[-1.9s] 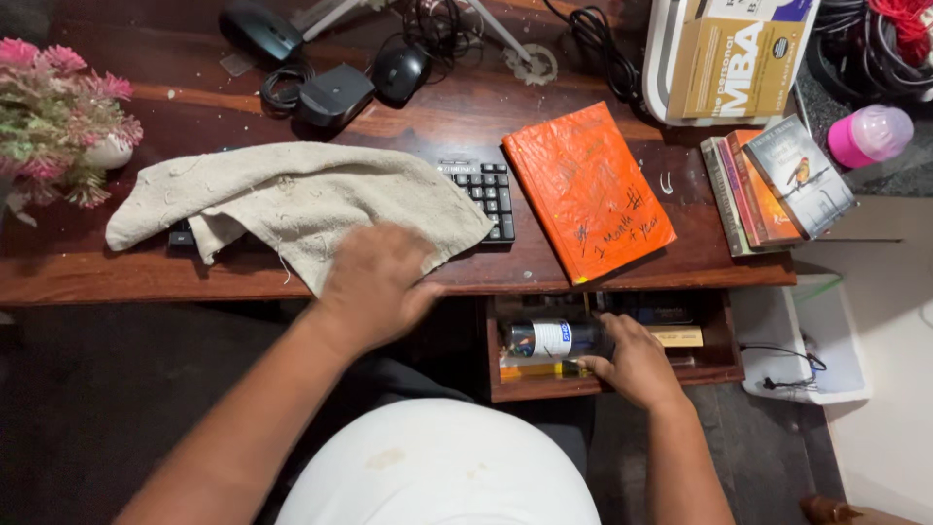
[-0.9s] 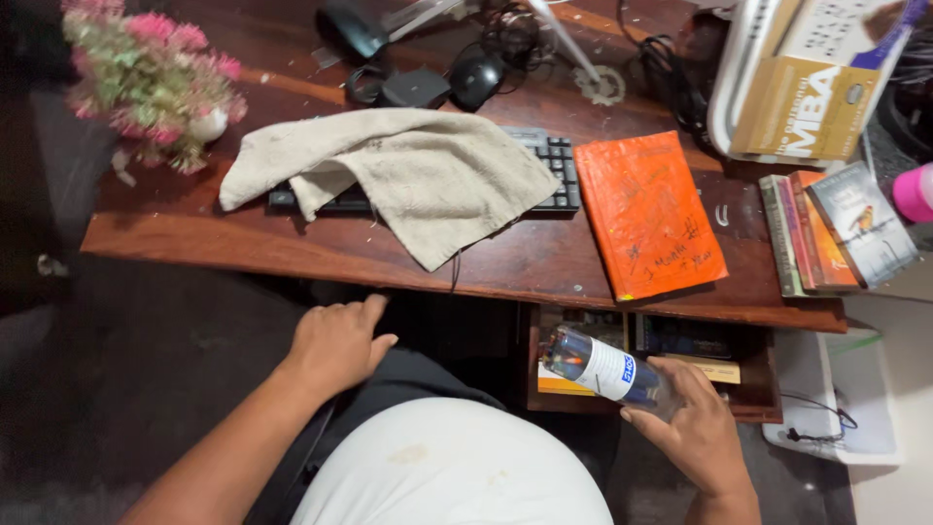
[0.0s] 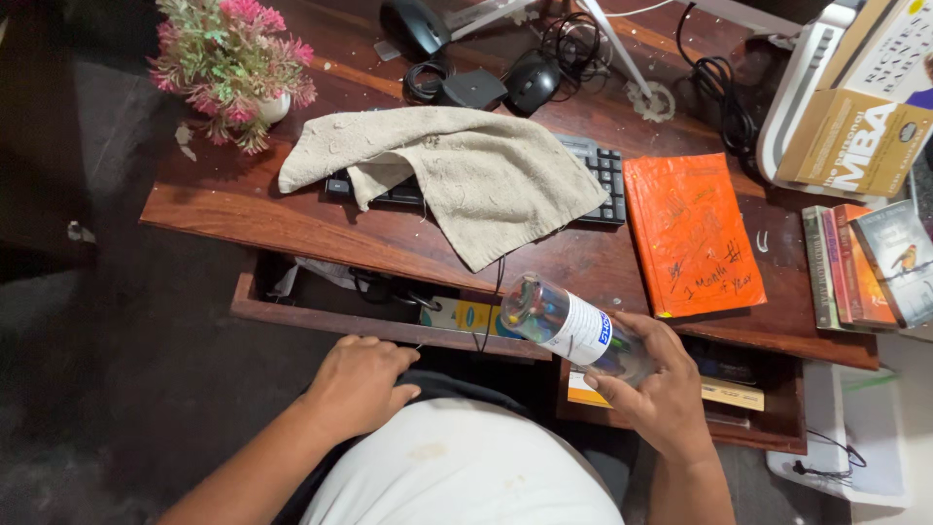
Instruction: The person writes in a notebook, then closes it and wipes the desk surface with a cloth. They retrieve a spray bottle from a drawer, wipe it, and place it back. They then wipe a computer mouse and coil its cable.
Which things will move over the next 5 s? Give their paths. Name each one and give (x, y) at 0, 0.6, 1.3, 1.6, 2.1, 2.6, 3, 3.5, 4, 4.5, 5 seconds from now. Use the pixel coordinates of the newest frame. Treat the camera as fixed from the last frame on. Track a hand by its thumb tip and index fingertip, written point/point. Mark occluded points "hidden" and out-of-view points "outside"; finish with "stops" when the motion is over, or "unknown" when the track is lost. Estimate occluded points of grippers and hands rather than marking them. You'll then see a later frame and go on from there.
clear plastic jar of pens with white label: (580, 332) (427, 329) (378, 318) (349, 301) (335, 295) stops
small white, yellow and teal carton: (466, 316) (466, 316) (466, 316) (466, 316) (466, 316) (466, 316) (483, 324) (516, 350) (574, 299) (580, 249) (589, 246)
left hand: (416, 391)/(409, 355) (343, 304)/(345, 273) (384, 331)/(403, 289) (375, 323)/(390, 289) (429, 362)/(422, 326) (489, 384)/(465, 333) (473, 371)/(468, 305) (485, 370)/(485, 310) (549, 294)/(553, 240) (551, 222)/(546, 205) (549, 254)/(531, 237)
right hand: (591, 379)/(618, 319) (457, 367)/(478, 311) (390, 358)/(413, 290) (504, 318)/(526, 284) (511, 341)/(517, 324) (488, 350)/(509, 330) (497, 356)/(515, 323) (549, 379)/(567, 333) (621, 312)/(610, 288) (579, 278)/(612, 243) (576, 281)/(630, 256)

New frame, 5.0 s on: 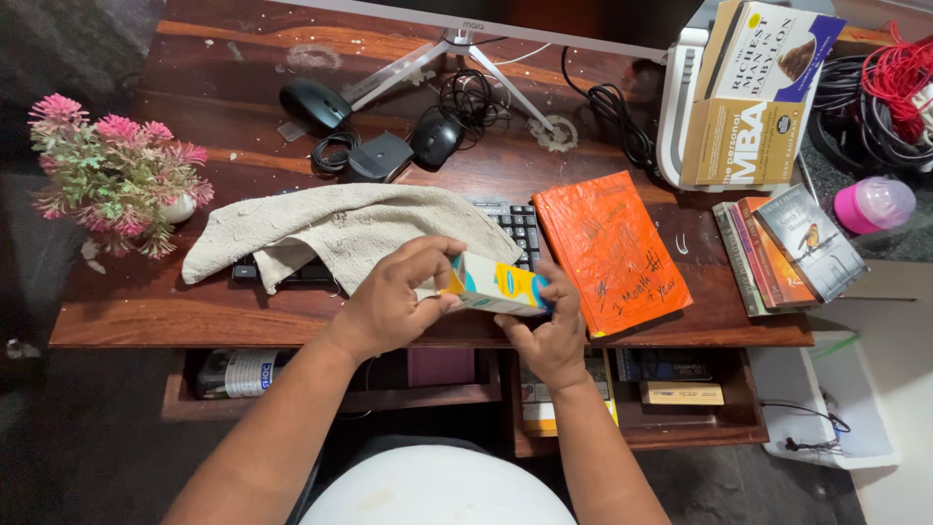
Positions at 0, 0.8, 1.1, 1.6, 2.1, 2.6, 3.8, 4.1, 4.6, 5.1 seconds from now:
beige cloth: (357, 226) (357, 226) (357, 226) (357, 226) (357, 226) (357, 226) (357, 226) (357, 226) (416, 229) (405, 230)
small white, yellow and teal carton: (499, 286) (500, 299) (511, 302) (500, 304) (517, 282) (625, 224) stops
small clear spray bottle: hidden hidden hidden hidden (414, 257) (466, 167) (503, 272) (408, 256) (395, 194) (487, 215)
left hand: (457, 302)/(434, 290) (480, 329)/(465, 320) (488, 338)/(490, 328) (467, 316)/(455, 317) (343, 234)/(363, 226) (523, 90)/(490, 79) (520, 265)/(482, 241) (421, 277)/(419, 244) (376, 200)/(398, 180) (469, 235)/(475, 211)
right hand: (502, 316)/(545, 286) (521, 311)/(538, 281) (523, 311)/(541, 280) (522, 314)/(536, 284) (515, 307)/(540, 273) (616, 261)/(660, 232) (483, 313)/(493, 262) (439, 293)/(450, 250) (530, 204)/(509, 201) (480, 230)/(511, 197)

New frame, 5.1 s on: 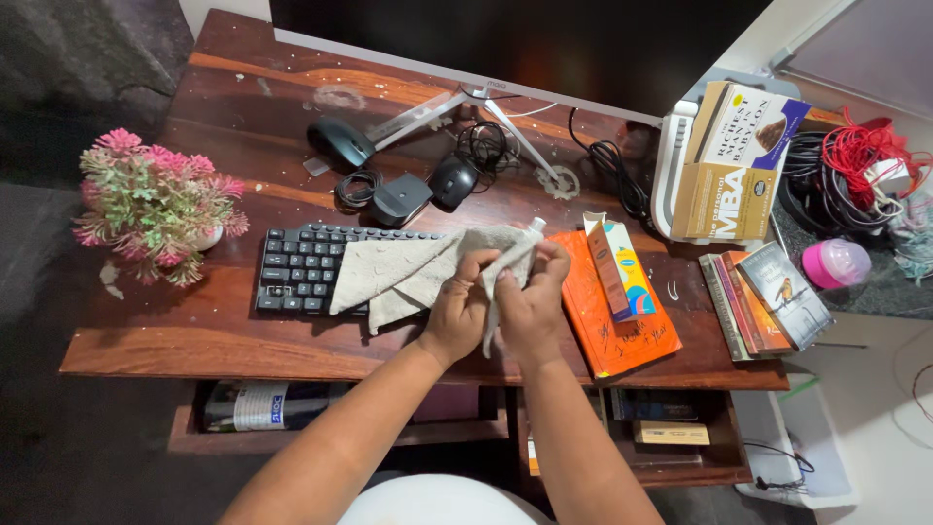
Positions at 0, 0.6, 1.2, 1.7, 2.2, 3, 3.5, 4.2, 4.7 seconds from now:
beige cloth: (434, 270) (438, 264) (452, 270) (454, 285) (441, 283) (446, 287) (461, 291) stops
small clear spray bottle: (510, 258) (511, 265) (524, 253) (533, 289) (489, 279) (490, 281) (504, 282) (540, 310) (536, 316)
left hand: (494, 276)/(498, 254) (481, 269)/(491, 265) (508, 315)/(497, 283) (520, 328)/(503, 296) (502, 302)/(494, 272) (516, 309)/(486, 274) (505, 307)/(488, 268) (522, 332)/(523, 299) (528, 332)/(519, 302)
right hand: (502, 272)/(532, 243) (544, 256)/(545, 221) (501, 279)/(519, 248) (563, 272)/(538, 264) (490, 321)/(515, 272) (502, 312)/(507, 294) (554, 309)/(539, 293) (551, 313)/(544, 284) (543, 322)/(535, 299)

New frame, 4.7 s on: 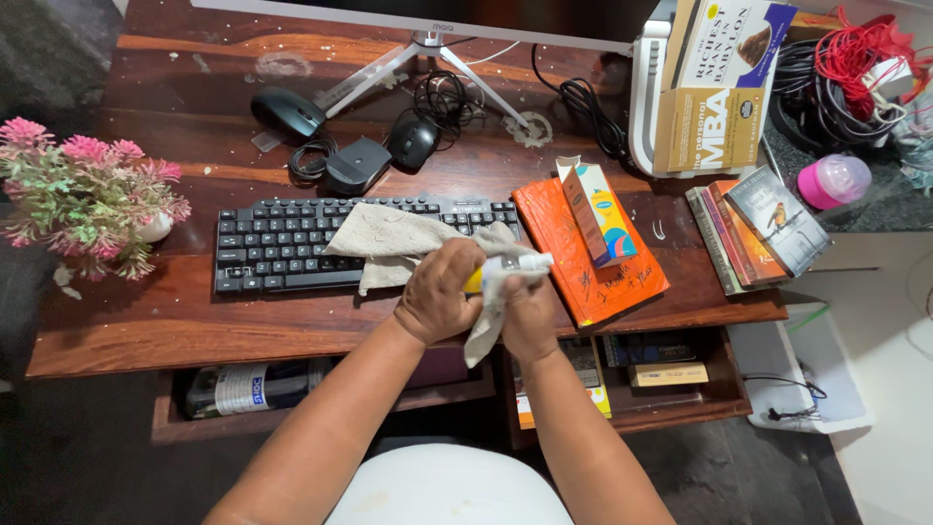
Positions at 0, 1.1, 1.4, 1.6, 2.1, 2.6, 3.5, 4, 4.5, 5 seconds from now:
beige cloth: (415, 245) (408, 247) (404, 245) (402, 246) (409, 247) (413, 247) (434, 249) (448, 260) (398, 246) (398, 246)
small white, yellow and teal carton: (596, 214) (596, 214) (596, 214) (596, 214) (596, 214) (596, 214) (596, 214) (596, 214) (598, 215) (505, 264)
small clear spray bottle: (506, 270) (457, 240) (456, 241) (457, 241) (502, 251) (509, 276) (508, 286) (395, 262) (422, 268) (341, 210)
left hand: (497, 287)/(484, 256) (473, 259)/(452, 223) (478, 265)/(456, 229) (485, 267)/(457, 226) (495, 281)/(494, 242) (505, 310)/(486, 255) (505, 316)/(486, 271) (399, 282)/(389, 248) (430, 289)/(419, 253) (344, 236)/(349, 196)
right hand: (514, 276)/(508, 254) (489, 267)/(505, 240) (491, 269)/(505, 244) (480, 276)/(489, 259) (492, 264)/(502, 245) (528, 256)/(521, 250) (569, 272)/(538, 265) (450, 321)/(463, 271) (590, 241)/(625, 216) (512, 309)/(519, 264)

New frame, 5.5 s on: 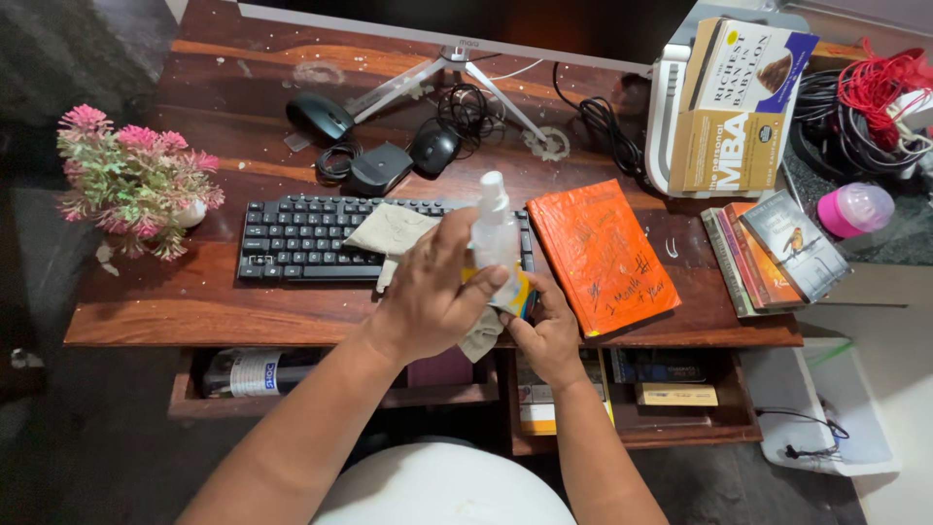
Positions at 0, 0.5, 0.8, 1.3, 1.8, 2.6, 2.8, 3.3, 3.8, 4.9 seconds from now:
small white, yellow and teal carton: (510, 292) (495, 283) (493, 282) (493, 283) (501, 283) (513, 272) (517, 272) (524, 260) stops
small clear spray bottle: (494, 238) (439, 236) (436, 226) (444, 228) (475, 241) hidden hidden hidden hidden hidden
left hand: (503, 266)/(489, 217) (452, 258)/(424, 217) (451, 249)/(425, 212) (463, 251)/(430, 205) (491, 267)/(461, 219) (504, 268)/(489, 218) (529, 290)/(496, 226) (533, 292)/(519, 246) (532, 292)/(500, 240) (529, 294)/(512, 254)
right hand: (505, 319)/(518, 275) (506, 319)/(519, 275) (505, 319)/(518, 276) (506, 319)/(519, 276) (510, 316)/(523, 274) (495, 327)/(520, 286) (482, 320)/(520, 292) (547, 279)/(540, 252) (531, 263)/(527, 252) (543, 264)/(550, 262)

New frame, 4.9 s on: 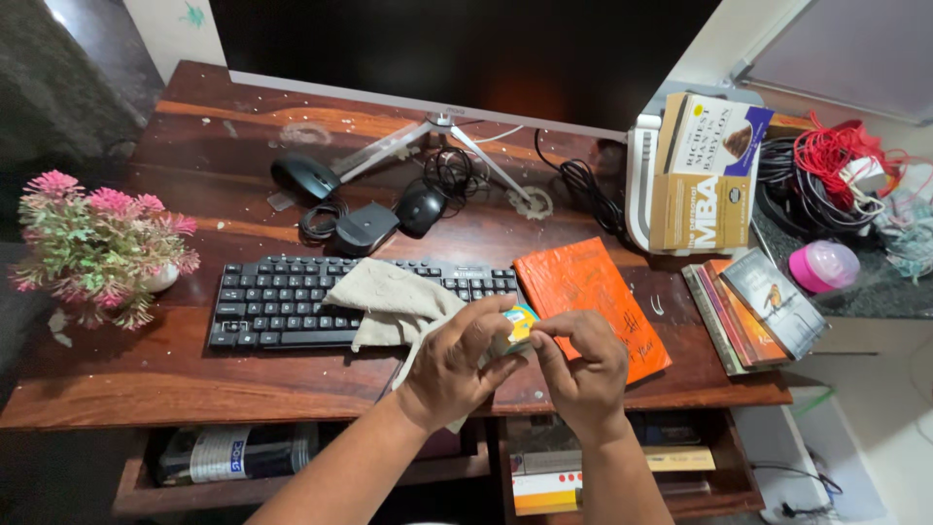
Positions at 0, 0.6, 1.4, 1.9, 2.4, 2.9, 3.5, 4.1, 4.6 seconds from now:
beige cloth: (401, 309) (401, 309) (401, 309) (401, 309) (414, 315) (427, 255) (399, 266) stops
small white, yellow and teal carton: (510, 330) (516, 331) (505, 336) (509, 346) (510, 354) (555, 331) (494, 428) (407, 434) (396, 438)
thin black keyboard cable: hidden hidden hidden hidden hidden (361, 419) (361, 419) (329, 417) (333, 421)
left hand: (522, 363)/(505, 324) (524, 364)/(511, 325) (514, 373)/(476, 316) (472, 382)/(447, 322) (451, 424)/(458, 376) (442, 267)/(432, 248) (380, 488)/(373, 431) (327, 436)/(329, 418) (333, 437)/(328, 414)
right hand: (535, 332)/(542, 330) (536, 342)/(542, 336) (507, 367)/(503, 333) (496, 382)/(508, 338) (480, 392)/(507, 342) (538, 355)/(549, 323) (485, 447)/(501, 391) (427, 456)/(414, 431) (404, 488)/(394, 448)

